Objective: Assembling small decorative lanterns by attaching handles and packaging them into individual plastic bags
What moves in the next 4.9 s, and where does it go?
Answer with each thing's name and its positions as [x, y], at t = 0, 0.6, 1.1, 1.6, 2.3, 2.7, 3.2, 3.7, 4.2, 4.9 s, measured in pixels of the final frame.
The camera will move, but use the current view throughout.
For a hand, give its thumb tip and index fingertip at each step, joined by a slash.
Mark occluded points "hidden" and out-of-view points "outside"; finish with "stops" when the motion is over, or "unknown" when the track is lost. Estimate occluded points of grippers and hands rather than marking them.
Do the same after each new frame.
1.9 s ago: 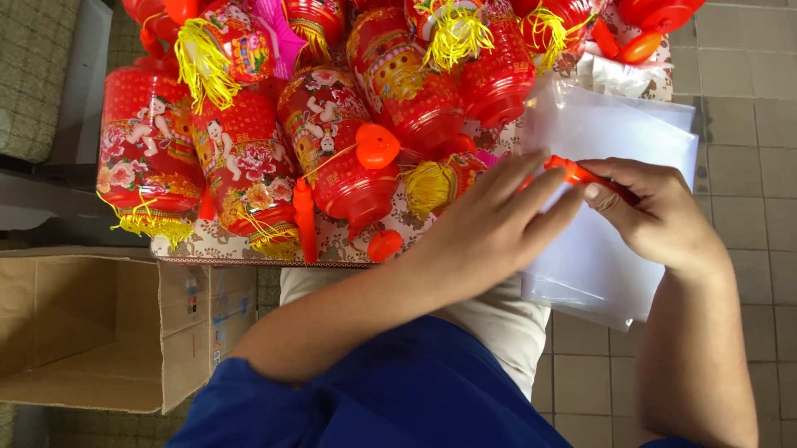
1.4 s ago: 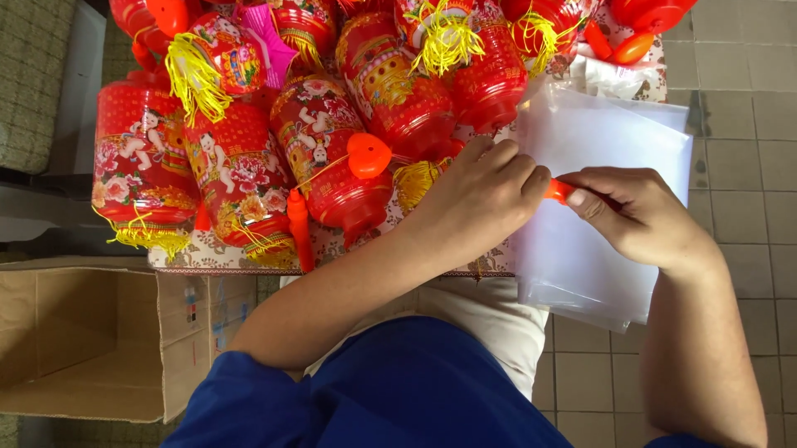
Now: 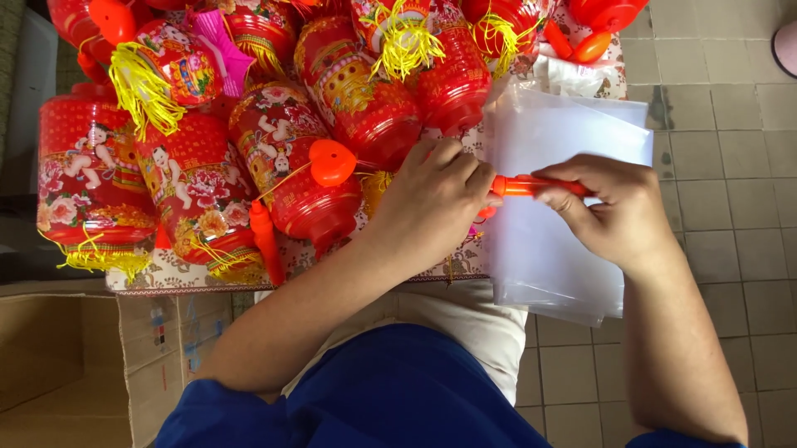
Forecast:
orange plastic lantern handle: [538, 187] [532, 189] [526, 190] [523, 190] [521, 185] [531, 185] [569, 170] [603, 232] [613, 202] [512, 171]
orange handle tip cap: [494, 185] [491, 186] [491, 186] [489, 186] [488, 182] [485, 180] [480, 168] [474, 157] stops
blue and white battery: hidden hidden hidden hidden hidden hidden [538, 160] [529, 245] [510, 244] [520, 244]
left hand: [501, 196]/[476, 187] [498, 194]/[474, 190] [499, 196]/[479, 186] [499, 197]/[480, 183] [500, 195]/[481, 175] [500, 193]/[484, 174] [538, 180]/[544, 137] [498, 215]/[550, 227] [508, 227]/[539, 229] [513, 250]/[538, 233]
right hand: [537, 193]/[537, 180] [519, 219]/[523, 148] [509, 199]/[504, 178] [506, 192]/[516, 175] [514, 191]/[517, 168] [517, 192]/[520, 166] [550, 181]/[548, 144] [578, 257]/[569, 228] [591, 219]/[595, 198] [508, 179]/[526, 183]

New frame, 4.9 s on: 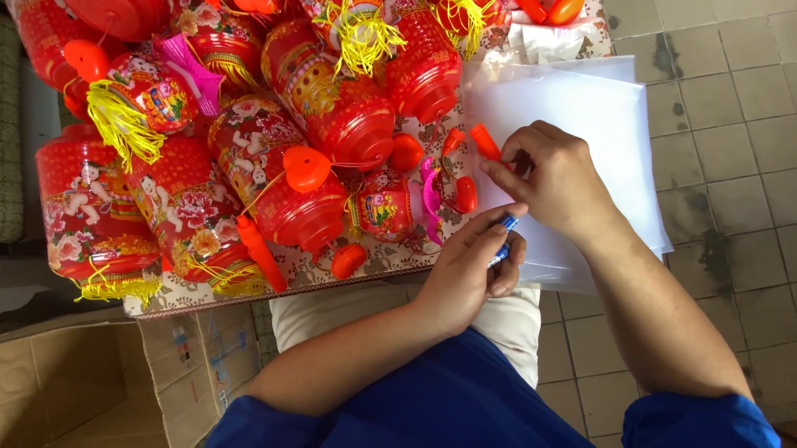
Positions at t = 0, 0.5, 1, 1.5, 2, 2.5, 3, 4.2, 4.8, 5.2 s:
orange plastic lantern handle: [491, 149] [493, 161] [493, 161] [493, 161] [503, 178] [503, 141] [497, 197] [483, 127] [492, 153] [526, 153]
orange handle tip cap: [453, 141] [453, 141] [453, 141] [453, 141] [453, 141] hidden hidden hidden [457, 144] [466, 163]
blue and white battery: [508, 223] [508, 216] [490, 113] [461, 103] hidden hidden hidden [453, 117] stops
blue and white battery: [501, 253] [503, 255] [486, 255] [442, 134] hidden hidden hidden [461, 168] hidden hidden
left hand: [501, 229]/[525, 210] [501, 218]/[506, 231] [500, 264]/[518, 218] [440, 145]/[462, 141] [448, 119]/[442, 111] [428, 128]/[443, 144] [463, 143]/[469, 148] [446, 160]/[444, 169] [459, 163]/[462, 132] [465, 175]/[466, 165]
right hand: [489, 158]/[509, 159] [508, 230]/[488, 216] [489, 134]/[484, 112] [468, 120]/[457, 106] [482, 141]/[464, 131] [514, 167]/[493, 139] [478, 220]/[468, 191] [472, 140]/[493, 146] [458, 162]/[470, 145] [531, 169]/[502, 136]

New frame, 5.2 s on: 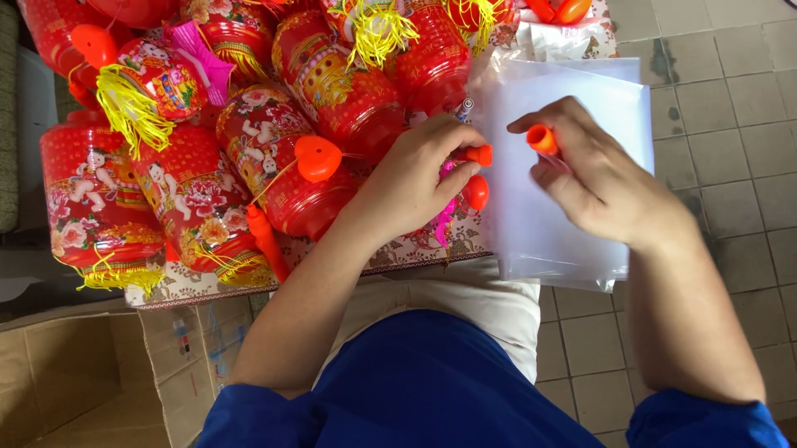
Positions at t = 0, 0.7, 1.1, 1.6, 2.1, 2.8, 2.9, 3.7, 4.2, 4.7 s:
orange plastic lantern handle: [544, 142] [531, 171] [528, 174] [534, 178] [532, 177] [524, 174] [534, 172] [515, 176] [508, 178] [516, 180]
orange handle tip cap: [478, 154] [475, 166] [477, 173] [476, 172] [474, 172] [473, 172] [473, 170] [476, 175] [462, 168] [469, 153]
left hand: [476, 167]/[478, 156] [479, 177]/[486, 161] [486, 187]/[491, 169] [482, 183]/[491, 162] [477, 181]/[487, 159] [475, 181]/[485, 159] [473, 183]/[483, 158] [471, 181]/[484, 157] [460, 174]/[455, 174] [463, 173]/[459, 158]
right hand: [543, 161]/[514, 129] [523, 190]/[523, 159] [525, 192]/[526, 163] [522, 200]/[530, 159] [543, 181]/[539, 168] [545, 168]/[537, 167] [523, 207]/[542, 158] [528, 176]/[517, 175] [568, 105]/[587, 57] [574, 73]/[578, 73]

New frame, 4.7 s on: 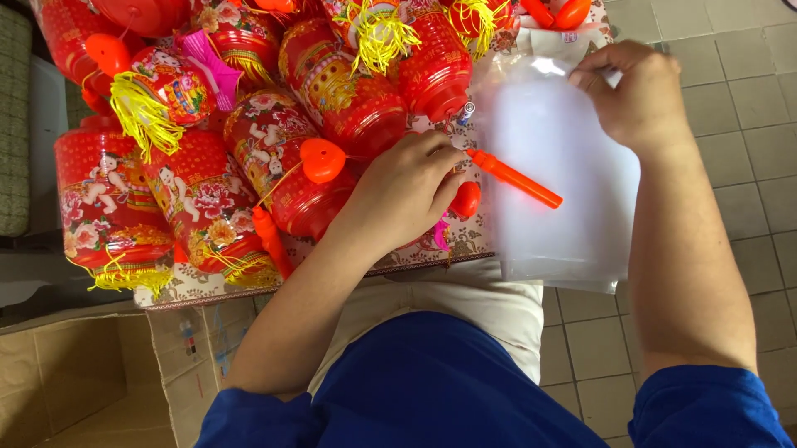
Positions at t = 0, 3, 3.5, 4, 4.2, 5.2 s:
orange plastic lantern handle: [517, 179] [478, 205] stops
clear plastic bag: [563, 168] [553, 108] [573, 125] [636, 117] [615, 180] [535, 202]
left hand: [464, 173]/[461, 158] [551, 256]/[555, 241] [547, 226]/[555, 219] [551, 261]/[542, 233] [544, 242]/[527, 174] [391, 244]/[443, 227]
right hand: [573, 76]/[577, 75] [699, 47]/[719, 47] unknown

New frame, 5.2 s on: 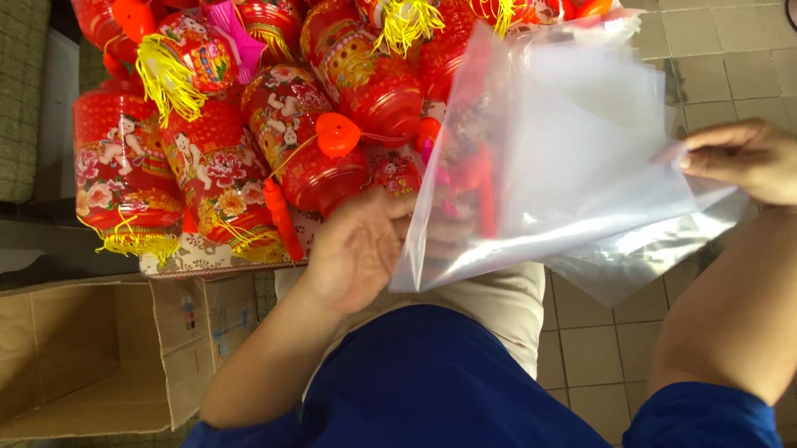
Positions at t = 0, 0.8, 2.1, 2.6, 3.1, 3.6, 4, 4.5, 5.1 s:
clear plastic bag: [554, 174] [451, 174] [417, 355] [416, 358] [431, 344] [424, 353] [343, 302] [338, 219] [317, 220]
left hand: [408, 207]/[459, 197] [326, 185]/[336, 188] [459, 355]/[404, 367] [405, 328]/[384, 347] [506, 374]/[480, 382] [454, 399]/[425, 312] [317, 280]/[317, 278] [256, 222]/[266, 214] [253, 201]/[264, 192]
right hand: [682, 162]/[659, 153] [612, 179]/[610, 125] [443, 350]/[456, 354] [496, 305]/[518, 300] [452, 319]/[449, 313] [376, 316]/[360, 311] [385, 294]/[348, 288] [475, 209]/[457, 162] [453, 213]/[453, 173]

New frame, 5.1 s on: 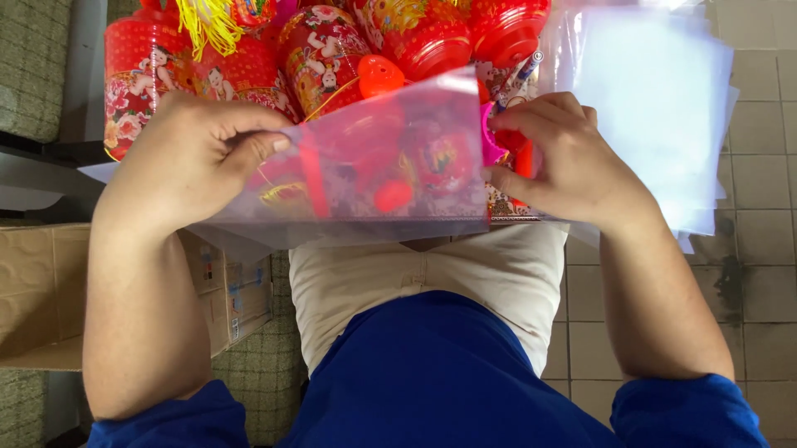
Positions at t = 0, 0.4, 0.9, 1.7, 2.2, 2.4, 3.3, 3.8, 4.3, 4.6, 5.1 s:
orange plastic lantern handle: [523, 162] [523, 162] [523, 162] [523, 162] [524, 194] [518, 226] [520, 258] [503, 240] [553, 227] [616, 166] [494, 185]
small red lantern with pink top: [445, 158] [445, 158] [445, 158] [445, 158] [573, 106] [575, 132] [458, 239] [451, 228] [432, 233] [471, 241] [464, 254]
clear plastic bag: [349, 168] [356, 147] [346, 167] [385, 215] [401, 205] [405, 201] [380, 190] [388, 182] [391, 193] [416, 220] [420, 226]
left hand: [286, 140]/[297, 133] [292, 94]/[302, 89] [462, 140]/[417, 177] [385, 218]/[366, 244] [401, 200]/[376, 225] [416, 188]/[382, 217] [469, 164]/[447, 196] [451, 142]/[418, 178] [413, 159]/[384, 186] [446, 183]/[415, 207] [470, 175]/[450, 194]
right hand: [489, 176]/[494, 133] [476, 158]/[469, 161] [440, 170]/[445, 161] [498, 194]/[472, 112] [567, 161]/[611, 67] [583, 171]/[613, 84] [519, 220]/[492, 164] [504, 250]/[509, 239] [548, 235]/[551, 230] [617, 167]/[630, 157] [515, 191]/[491, 159]

